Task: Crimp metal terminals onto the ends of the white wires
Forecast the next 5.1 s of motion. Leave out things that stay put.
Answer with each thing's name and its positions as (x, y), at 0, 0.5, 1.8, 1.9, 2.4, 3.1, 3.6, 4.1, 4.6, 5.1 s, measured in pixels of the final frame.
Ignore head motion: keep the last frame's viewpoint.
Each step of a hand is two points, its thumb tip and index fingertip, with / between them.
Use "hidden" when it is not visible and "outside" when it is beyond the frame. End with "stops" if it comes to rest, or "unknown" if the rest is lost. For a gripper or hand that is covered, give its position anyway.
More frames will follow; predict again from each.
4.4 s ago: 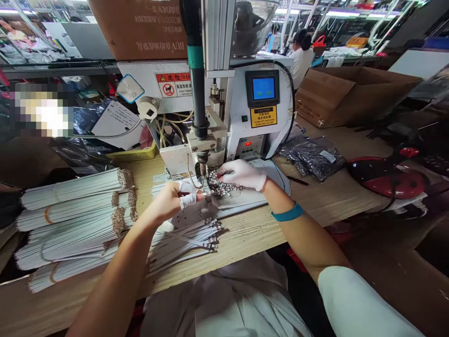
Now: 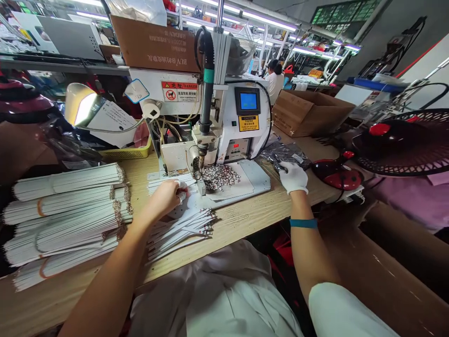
white wire: (182, 190) (189, 185) (192, 182) (192, 182) (192, 183) (192, 196) (188, 211) hidden hidden hidden
white wire: hidden hidden hidden hidden hidden hidden hidden (193, 202) (195, 186) (193, 184)
left hand: (179, 195)/(186, 196) (187, 190)/(191, 193) (196, 185)/(194, 188) (197, 185)/(193, 188) (197, 185)/(195, 186) (190, 199)/(188, 203) (181, 212)/(185, 216) (192, 202)/(192, 205) (196, 190)/(196, 184) (197, 185)/(196, 186)
right hand: (285, 168)/(283, 163) (217, 182)/(215, 182) (203, 178)/(205, 176) (204, 178)/(205, 176) (205, 179)/(204, 175) (218, 173)/(216, 173) (214, 182)/(212, 182) (211, 177)/(211, 176) (205, 179)/(205, 176) (205, 179)/(204, 176)

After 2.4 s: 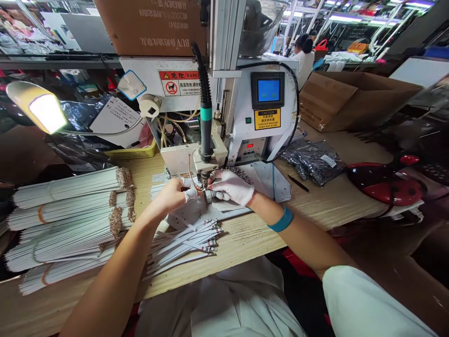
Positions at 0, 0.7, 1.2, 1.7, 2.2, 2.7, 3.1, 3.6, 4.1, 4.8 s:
white wire: (195, 191) (194, 208) (189, 225) hidden hidden hidden hidden hidden hidden hidden
white wire: hidden hidden hidden (194, 215) (197, 195) (196, 192) (196, 192) (196, 190) (196, 190) hidden
left hand: (200, 194)/(199, 195) (191, 213)/(189, 216) (181, 226)/(185, 230) (193, 215)/(193, 218) (198, 202)/(199, 193) (200, 194)/(200, 193) (199, 195)/(196, 199) (196, 193)/(195, 197) (197, 193)/(197, 196) (190, 206)/(192, 206)
right hand: (209, 187)/(209, 182) (225, 179)/(223, 179) (220, 190)/(218, 189) (217, 185)/(217, 184) (210, 187)/(210, 183) (209, 187)/(209, 183) (208, 187)/(209, 183) (208, 188)/(210, 183) (209, 188)/(210, 183) (230, 191)/(226, 191)

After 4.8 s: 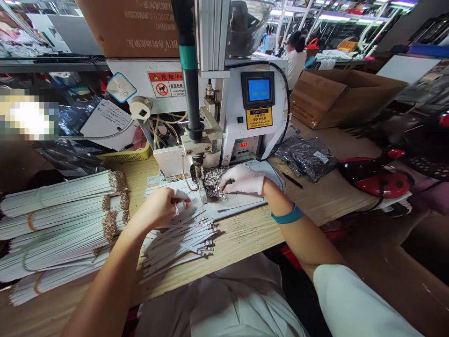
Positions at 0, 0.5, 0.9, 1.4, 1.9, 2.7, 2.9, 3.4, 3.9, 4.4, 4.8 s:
white wire: hidden (187, 193) (190, 191) (191, 191) (191, 194) (190, 199) (190, 215) hidden hidden hidden hidden
left hand: (185, 207)/(187, 207) (189, 195)/(190, 197) (193, 192)/(190, 197) (193, 194)/(191, 198) unknown
right hand: (226, 191)/(222, 190) (212, 183)/(210, 182) (207, 184)/(208, 181) (206, 188)/(205, 183) (204, 188)/(206, 183) (217, 189)/(214, 186) (221, 189)/(215, 189) (217, 189)/(213, 187) (216, 189)/(214, 187) (207, 185)/(206, 184) (204, 187)/(203, 182)

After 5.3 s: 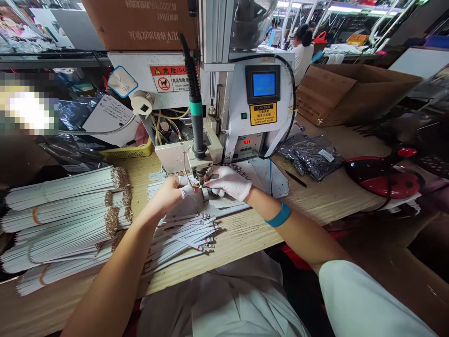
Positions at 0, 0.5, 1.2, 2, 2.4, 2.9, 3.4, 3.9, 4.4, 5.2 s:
white wire: hidden hidden (186, 185) (192, 189) (193, 188) (192, 187) (193, 187) (190, 198) hidden hidden
left hand: (193, 191)/(196, 194) (194, 191)/(195, 194) (182, 191)/(190, 187) (196, 191)/(194, 194) (195, 192)/(192, 195) (195, 191)/(193, 195) (194, 192)/(196, 193) (190, 202)/(191, 204) (184, 191)/(187, 190) (179, 192)/(184, 192)
right hand: (206, 185)/(206, 180) (207, 183)/(206, 179) (216, 186)/(216, 187) (204, 184)/(205, 180) (205, 184)/(206, 180) (205, 185)/(206, 180) (205, 184)/(206, 179) (221, 176)/(219, 176) (220, 188)/(220, 188) (216, 179)/(215, 176)

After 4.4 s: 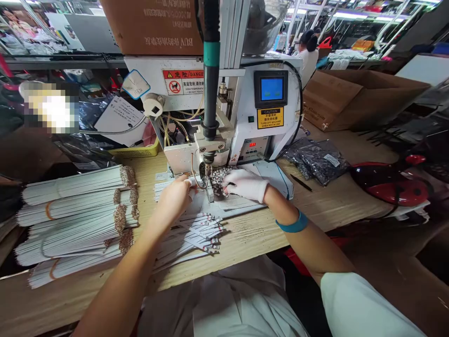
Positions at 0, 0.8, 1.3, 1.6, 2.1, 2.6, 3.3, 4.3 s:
white wire: hidden (190, 187) (193, 188) (196, 188) (199, 189) (199, 189) (198, 190) (199, 182)
left hand: (190, 191)/(193, 191) (185, 192)/(190, 192) (191, 192)/(194, 195) (198, 190)/(196, 194) (203, 191)/(200, 196) (201, 192)/(193, 197) (202, 194)/(198, 196) (204, 185)/(196, 192)
right hand: (226, 189)/(226, 189) (222, 180)/(222, 178) (216, 183)/(216, 178) (211, 185)/(212, 181) (210, 185)/(212, 180) (211, 186)/(212, 180) (222, 179)/(221, 176) (214, 180)/(214, 179)

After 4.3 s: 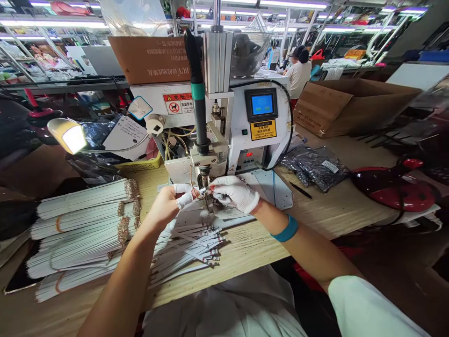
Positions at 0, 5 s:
left hand: (201, 196)/(194, 203) (132, 242)/(133, 251)
right hand: (211, 191)/(211, 189) (204, 182)/(205, 181)

